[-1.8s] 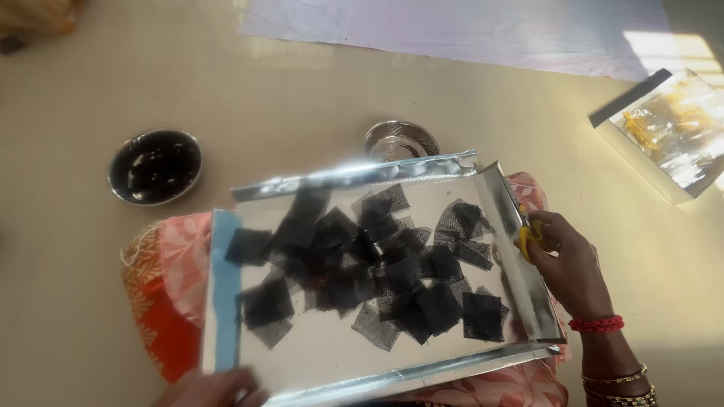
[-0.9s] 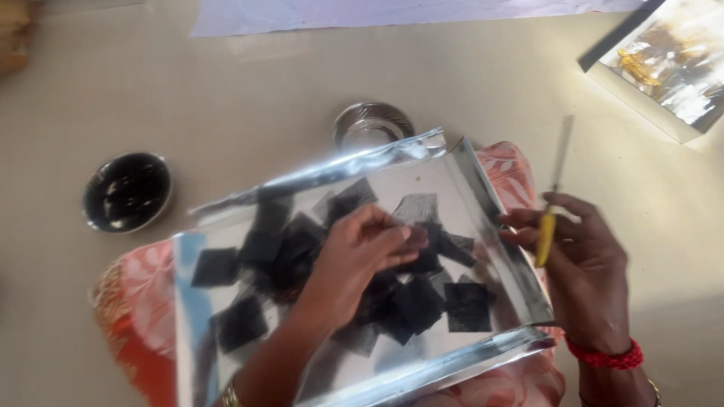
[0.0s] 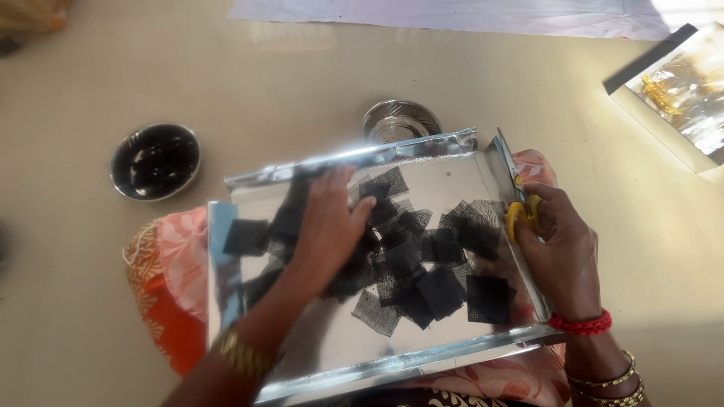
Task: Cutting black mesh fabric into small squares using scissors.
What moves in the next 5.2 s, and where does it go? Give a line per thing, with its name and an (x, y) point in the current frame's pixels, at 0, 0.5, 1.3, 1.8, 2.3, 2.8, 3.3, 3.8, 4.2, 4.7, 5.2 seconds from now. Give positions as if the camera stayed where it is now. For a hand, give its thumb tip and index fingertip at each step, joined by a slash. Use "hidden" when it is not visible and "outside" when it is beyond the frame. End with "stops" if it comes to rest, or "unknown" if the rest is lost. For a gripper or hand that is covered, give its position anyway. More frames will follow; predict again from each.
yellow-handled scissors: (520, 207) (513, 218) (529, 219) (491, 222) (477, 222) (492, 212) (491, 210) (508, 203) (470, 283) (457, 283) (448, 272)
silver foil tray: (373, 266) (378, 266) (395, 276) (401, 257) stops
sheer black mesh strip: hidden hidden hidden hidden hidden (397, 249) (429, 241) (435, 218) (391, 173) (414, 189) (418, 191)
left hand: (370, 197)/(357, 176) (408, 209)/(406, 212) (311, 187)/(302, 181) (341, 201)/(337, 196) (334, 209)/(309, 184) (390, 232)/(399, 240) (418, 262)/(424, 253) (399, 226)/(404, 218) (377, 169)/(380, 164) (388, 184)/(392, 184) (394, 190)/(399, 185)
right hand: (514, 217)/(528, 190) (504, 237)/(505, 204) (522, 234)/(532, 206) (490, 246)/(495, 211) (479, 251)/(481, 212) (483, 236)/(483, 204) (472, 233)/(483, 199) (487, 225)/(498, 191) (486, 313)/(452, 284) (469, 307)/(435, 279) (447, 296)/(429, 266)

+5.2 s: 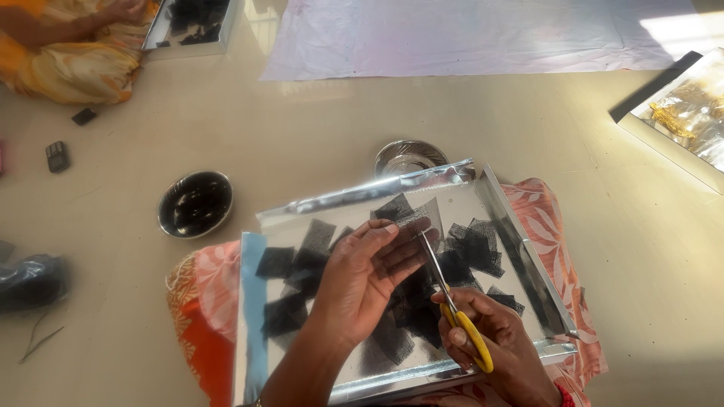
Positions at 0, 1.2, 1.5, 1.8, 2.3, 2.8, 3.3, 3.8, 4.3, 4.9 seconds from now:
yellow-handled scissors: (451, 305) (450, 302) (447, 300) (450, 302) (447, 299) (450, 298) (480, 289) (473, 295) (464, 286) (466, 259)
sheer black mesh strip: (412, 230) (416, 233) (419, 234) (420, 237) (419, 245) (421, 256) hidden hidden hidden hidden
black mesh strip: hidden hidden hidden hidden hidden hidden hidden (307, 272) (353, 275) (424, 305)
left hand: (390, 229)/(395, 224) (395, 235)/(396, 230) (395, 235)/(396, 230) (399, 238)/(399, 232) (403, 241)/(401, 238) (415, 247)/(415, 245) (432, 266)/(423, 244) (319, 252)/(306, 247) (361, 259)/(351, 250) (421, 321)/(431, 273)
right hand: (449, 328)/(435, 299) (446, 321)/(434, 295) (444, 324)/(434, 293) (444, 317)/(433, 292) (441, 317)/(432, 293) (449, 312)/(435, 298) (479, 301)/(466, 282) (467, 311)/(458, 288) (449, 307)/(454, 272) (446, 282)/(456, 254)

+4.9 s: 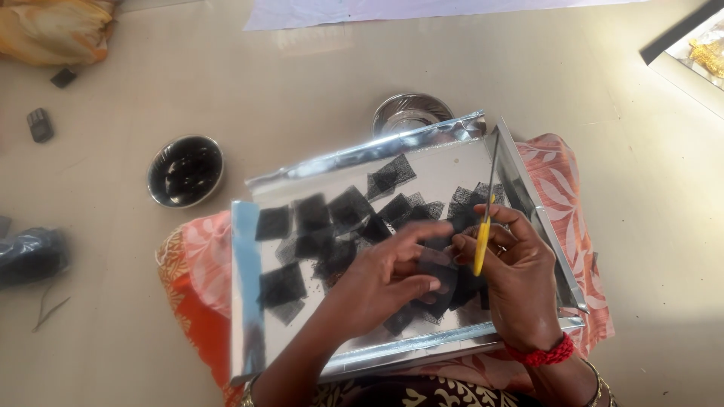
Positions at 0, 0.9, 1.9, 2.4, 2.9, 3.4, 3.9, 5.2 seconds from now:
yellow-handled scissors: (486, 215) (494, 323) (468, 316) (468, 318) (466, 322) (548, 261) (533, 261) (491, 262)
black mesh strip: (439, 266) (405, 246) (407, 263) (414, 272) (409, 267) hidden hidden hidden
left hand: (435, 283)/(447, 231) (384, 271)/(407, 231) (392, 293)/(422, 254) (403, 307)/(437, 265) (392, 294)/(423, 254) (462, 302)/(483, 258) (255, 266)/(254, 255) (305, 348)/(308, 331)
right hand: (463, 240)/(475, 209) (509, 346)/(482, 320) (467, 340)/(459, 316) (467, 344)/(457, 314) (467, 351)/(457, 318) (555, 282)/(529, 255) (528, 282)/(518, 257) (488, 285)/(478, 261)

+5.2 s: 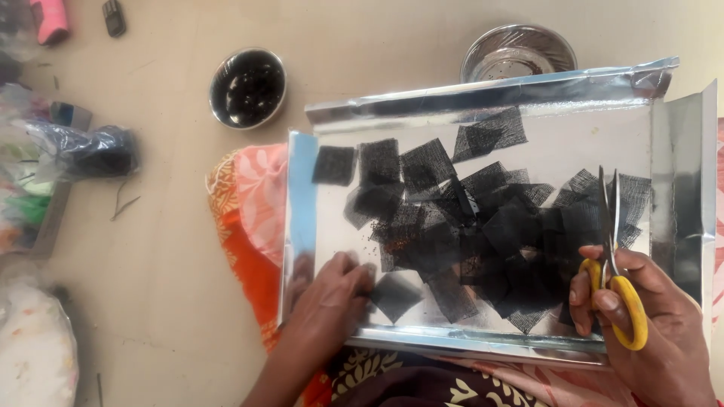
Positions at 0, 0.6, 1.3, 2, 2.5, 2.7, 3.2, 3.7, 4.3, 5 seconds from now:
yellow-handled scissors: (611, 266) (599, 276) (599, 274) (586, 261) (594, 259) (597, 261) (626, 247) (624, 240) (665, 231) (653, 216)
black mesh square: (395, 295) (400, 290) (408, 283) hidden hidden hidden hidden hidden hidden hidden
black mesh strip: hidden hidden hidden hidden (509, 196) (514, 201) (532, 232) (550, 266) (556, 257) (556, 236)
left hand: (365, 304)/(370, 288) (436, 306)/(426, 253) (397, 274)/(404, 270) (439, 265)/(436, 237) (506, 206)/(496, 182) (487, 209)/(487, 199) (532, 245)/(515, 212) (552, 278)/(552, 245) (521, 284)/(513, 269) (498, 266)/(502, 229)
right hand: (600, 292)/(591, 260) (586, 302)/(578, 262) (583, 298)/(578, 264) (575, 284)/(569, 254) (585, 280)/(578, 251) (587, 283)/(577, 252) (592, 274)/(607, 227) (582, 273)/(604, 225) (619, 257)/(644, 213) (605, 241)/(629, 201)

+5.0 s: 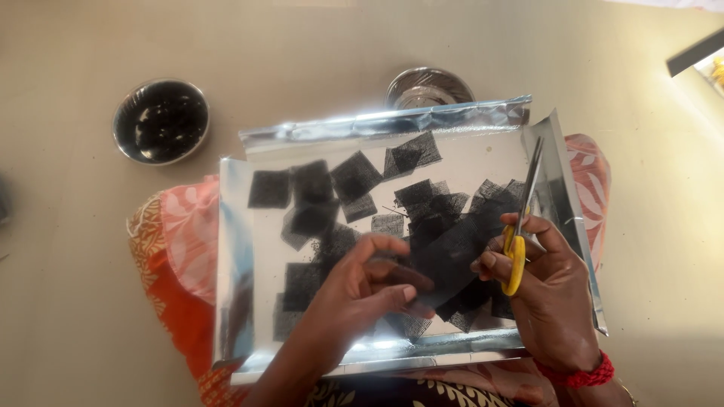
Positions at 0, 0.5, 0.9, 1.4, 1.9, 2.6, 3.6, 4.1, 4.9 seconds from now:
yellow-handled scissors: (519, 232) (506, 239) (505, 240) (524, 353) (504, 350) (498, 348) (509, 337) (553, 277) (535, 281)
black mesh strip: (452, 258) (455, 264) (453, 273) (436, 275) (452, 289) (455, 293) (425, 273) hidden hidden
left hand: (408, 293)/(408, 257) (420, 310)/(411, 224) (429, 319)/(450, 295) (401, 314)/(419, 259) (426, 339)/(453, 290) (431, 347)/(459, 300) (396, 313)/(416, 273) (309, 307)/(313, 277) (386, 274)/(395, 278)
right hand: (489, 257)/(502, 221) (483, 272)/(493, 224) (483, 271)/(491, 224) (545, 389)/(507, 346) (512, 371)/(488, 343) (503, 377)/(483, 343) (515, 369)/(490, 323) (545, 299)/(541, 269) (525, 305)/(520, 267)

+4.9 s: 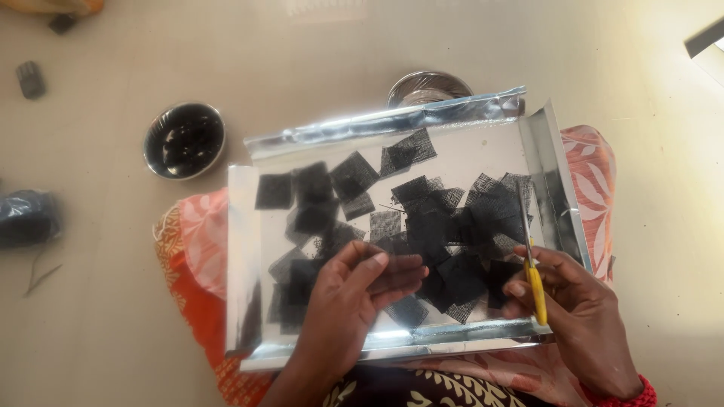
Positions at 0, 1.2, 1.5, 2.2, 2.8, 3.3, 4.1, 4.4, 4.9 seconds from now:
yellow-handled scissors: (532, 263) (549, 251) (545, 254) (536, 253) (520, 253) (541, 252) (531, 247) (499, 251) (534, 230)
small black mesh piece: (396, 274) (516, 253) (517, 259) hidden hidden hidden hidden hidden hidden
black mesh piece: hidden hidden hidden hidden hidden (442, 277) (456, 277) (449, 274) (405, 273)
left hand: (377, 256)/(386, 260) (404, 215)/(412, 205) (355, 210)/(368, 218) (385, 255)/(386, 237) (378, 268)/(375, 240) (417, 286)/(400, 267) (435, 279)/(428, 278) (435, 275)/(436, 266) (393, 253)/(398, 249)
right hand: (521, 287)/(518, 251) (538, 275)/(543, 241) (537, 276)/(540, 243) (530, 275)/(531, 242) (515, 277)/(516, 241) (531, 273)/(535, 237) (515, 273)/(522, 232) (486, 279)/(491, 235) (513, 256)/(526, 216)

